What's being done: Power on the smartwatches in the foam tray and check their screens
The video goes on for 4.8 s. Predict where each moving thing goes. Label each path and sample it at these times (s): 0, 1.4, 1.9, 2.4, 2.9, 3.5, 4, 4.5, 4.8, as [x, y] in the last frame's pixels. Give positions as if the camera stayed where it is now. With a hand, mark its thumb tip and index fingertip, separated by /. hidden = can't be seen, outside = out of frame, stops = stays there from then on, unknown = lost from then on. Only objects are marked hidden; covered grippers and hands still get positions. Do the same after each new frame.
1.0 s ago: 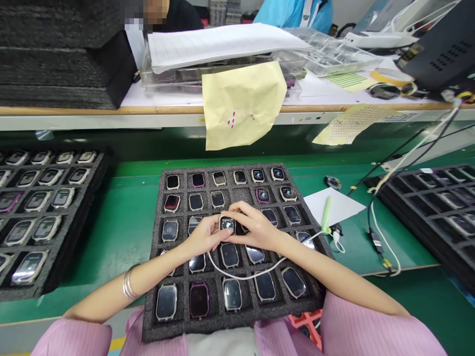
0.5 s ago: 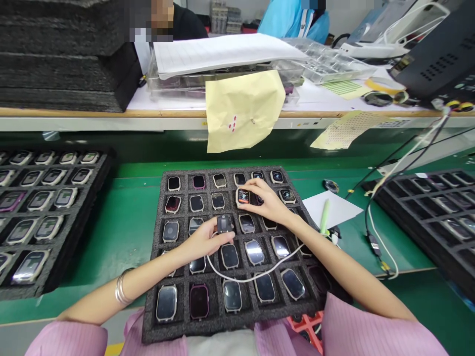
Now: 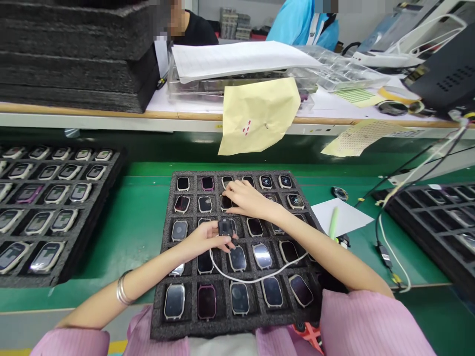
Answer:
silver smartwatch: [226, 202] [221, 230] [221, 230] [220, 228] [217, 224] [218, 231] stops
left hand: [234, 238]/[235, 232] [230, 237]/[228, 235] [229, 237]/[227, 235] [229, 236]/[229, 231] [221, 220]/[230, 231] [223, 233]/[230, 240] [226, 236]/[230, 239] [226, 231]/[226, 230] [227, 236]/[225, 234]
right hand: [227, 210]/[224, 199] [220, 246]/[218, 224] [220, 248]/[218, 225] [219, 243]/[216, 222] [224, 218]/[214, 217] [227, 233]/[217, 220] [229, 236]/[217, 224] [221, 238]/[213, 217] [222, 238]/[214, 218]

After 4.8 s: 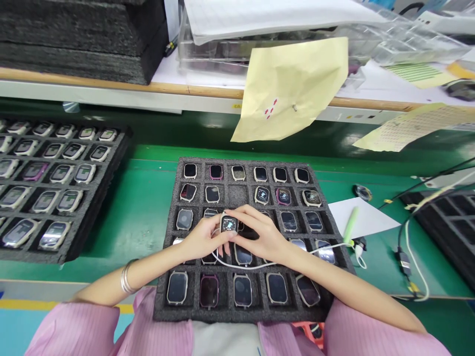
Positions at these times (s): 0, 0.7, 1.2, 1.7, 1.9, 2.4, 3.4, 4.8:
silver smartwatch: [229, 224] [228, 225] [229, 227] [228, 225] [229, 228] [228, 225] [237, 192] [237, 192]
silver smartwatch: [212, 194] [212, 194] [212, 194] [212, 194] [212, 194] [212, 194] [212, 194] [222, 225]
left hand: [236, 232]/[234, 228] [232, 227]/[231, 223] [233, 231]/[231, 227] [233, 228]/[233, 221] [232, 231]/[239, 226] [232, 228]/[234, 218] [234, 228]/[231, 223] [230, 230]/[230, 223]
right hand: [231, 234]/[223, 212] [228, 237]/[221, 212] [229, 239]/[223, 217] [230, 237]/[223, 212] [238, 228]/[225, 217] [230, 240]/[222, 212] [222, 197]/[218, 186] [222, 234]/[220, 215]

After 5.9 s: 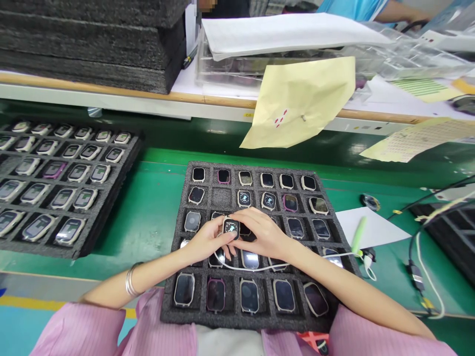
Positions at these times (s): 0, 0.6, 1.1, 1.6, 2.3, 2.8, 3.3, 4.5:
silver smartwatch: [231, 228] [230, 197] [226, 197] stops
silver smartwatch: [196, 195] [196, 195] [193, 194] [205, 230] [208, 242] [204, 236] [204, 237] [198, 195]
black charger with white cable: hidden [221, 227] [203, 231] hidden hidden hidden hidden [208, 242]
left hand: [239, 232]/[238, 226] [233, 240]/[228, 234] [212, 237]/[213, 235] [214, 250]/[214, 226] [215, 247]/[214, 248] [214, 241]/[213, 236] [212, 241]/[213, 234] [218, 255]/[216, 246]
right hand: [231, 238]/[228, 220] [226, 207]/[227, 193] [193, 201]/[199, 193] [212, 239]/[203, 224] [207, 254]/[203, 231] [207, 248]/[199, 225] [207, 249]/[199, 228] [194, 203]/[191, 191]

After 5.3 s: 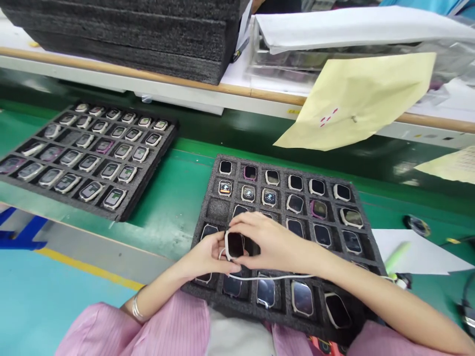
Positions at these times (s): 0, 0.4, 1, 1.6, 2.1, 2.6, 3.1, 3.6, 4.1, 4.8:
silver smartwatch: [235, 245] [230, 243] [228, 241] [239, 232] [229, 185] [229, 190] stops
silver smartwatch: [240, 212] [240, 212] [240, 212] [240, 212] [243, 203] [246, 195] [254, 213] [252, 226] [244, 232] [241, 229]
black charger with white cable: hidden hidden hidden hidden [233, 223] [243, 225] [240, 230] [236, 221] hidden hidden
black foam tray of watches: [278, 243] [278, 243] [280, 243] [283, 220] stops
left hand: [241, 273]/[241, 243] [242, 251]/[238, 245] [238, 245]/[235, 244] [248, 236]/[244, 232] [250, 235]/[243, 227] [258, 237]/[248, 233] [257, 247]/[248, 229] [255, 252]/[249, 231] [258, 255]/[245, 249] [254, 238]/[252, 225]
right hand: [238, 255]/[230, 239] [234, 255]/[228, 242] [263, 319]/[248, 262] [250, 262]/[243, 225] [224, 197]/[223, 182] [243, 200]/[249, 194] [249, 220]/[246, 203] [250, 235]/[244, 213] [246, 244]/[236, 223] [242, 237]/[237, 221]

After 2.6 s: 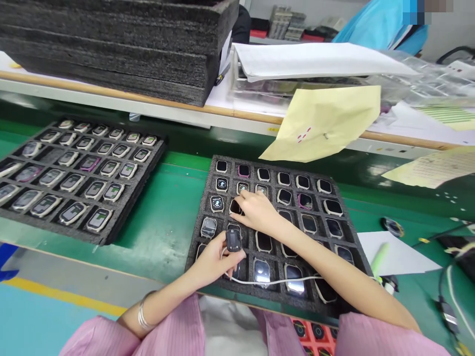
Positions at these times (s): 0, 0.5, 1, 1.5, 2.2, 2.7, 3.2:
silver smartwatch: [236, 207] [244, 225] [243, 240] [237, 246] [234, 245] [234, 246] [237, 248]
left hand: [248, 252]/[239, 247] [248, 262]/[239, 243] [247, 267]/[240, 244] [249, 270]/[237, 264] [245, 252]/[243, 239] [244, 249]/[239, 244] [246, 250]/[239, 246]
right hand: [233, 213]/[238, 206] [240, 233]/[236, 216] [240, 250]/[234, 227] [237, 259]/[227, 238] [234, 252]/[227, 236] [231, 254]/[226, 234] [233, 261]/[227, 236]

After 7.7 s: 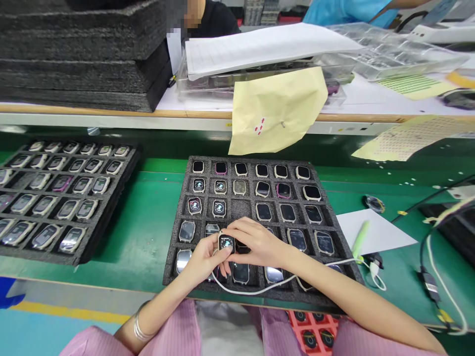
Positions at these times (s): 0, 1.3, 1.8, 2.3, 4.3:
silver smartwatch: [226, 244] [244, 211] stops
silver smartwatch: [263, 212] [268, 220] [247, 248] [240, 248] [278, 226]
silver smartwatch: [288, 213] [288, 213] [288, 213] [288, 213] [292, 227]
left hand: [237, 245]/[233, 244] [243, 264]/[235, 251] [251, 268]/[244, 245] [251, 252]/[244, 254] unknown
right hand: [226, 255]/[221, 234] [268, 229]/[269, 218] [251, 259]/[246, 240] [243, 258]/[235, 240] [291, 242]/[292, 224]

